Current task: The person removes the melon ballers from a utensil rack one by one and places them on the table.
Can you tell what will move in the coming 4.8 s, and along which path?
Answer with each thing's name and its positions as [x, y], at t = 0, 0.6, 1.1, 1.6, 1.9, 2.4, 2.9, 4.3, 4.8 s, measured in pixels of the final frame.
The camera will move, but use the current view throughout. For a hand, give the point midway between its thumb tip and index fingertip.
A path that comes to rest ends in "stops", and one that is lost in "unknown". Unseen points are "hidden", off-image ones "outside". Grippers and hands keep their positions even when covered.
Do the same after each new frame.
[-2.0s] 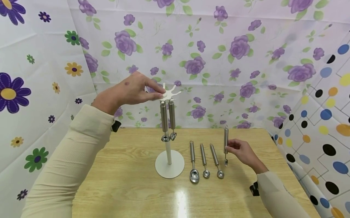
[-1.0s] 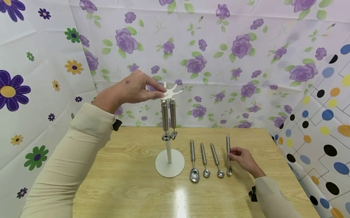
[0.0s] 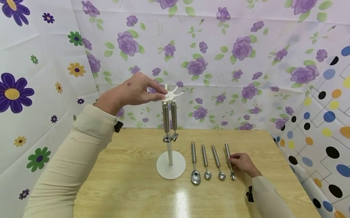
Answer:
right hand: [225, 157] [225, 158] [224, 158] [225, 159] [228, 153] [222, 139] [210, 134] [185, 121] [176, 116]

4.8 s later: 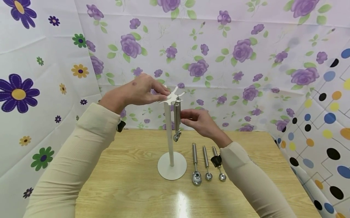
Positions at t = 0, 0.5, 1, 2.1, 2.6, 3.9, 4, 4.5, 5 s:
steel melon baller: [179, 118] [179, 117] [181, 115] [200, 117] [213, 122] [235, 140] [236, 141] [239, 149] [238, 156]
right hand: [178, 117] [175, 116] [178, 116] [197, 121] [209, 124] [232, 140] [233, 142] [235, 148] [234, 155]

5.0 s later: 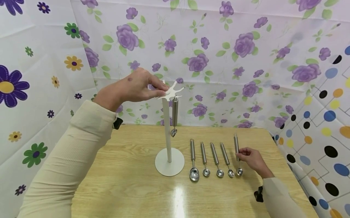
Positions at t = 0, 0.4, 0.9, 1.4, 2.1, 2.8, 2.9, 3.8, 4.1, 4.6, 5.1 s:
steel melon baller: [175, 116] [175, 116] [175, 116] [175, 116] [175, 116] [175, 116] [175, 116] [177, 115] [177, 115] [178, 115] [185, 113]
right hand: [232, 152] [233, 156] [233, 156] [232, 157] [232, 146] [208, 127] [204, 124] [176, 119] [174, 120] [175, 120] [182, 119]

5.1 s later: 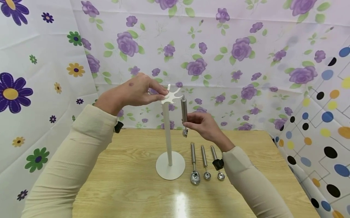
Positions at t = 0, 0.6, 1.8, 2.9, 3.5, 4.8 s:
steel melon baller: [184, 116] [200, 120] [234, 131] [249, 143] [252, 147] [246, 160]
right hand: [181, 122] [196, 125] [228, 135] [243, 145] [246, 149] [242, 160]

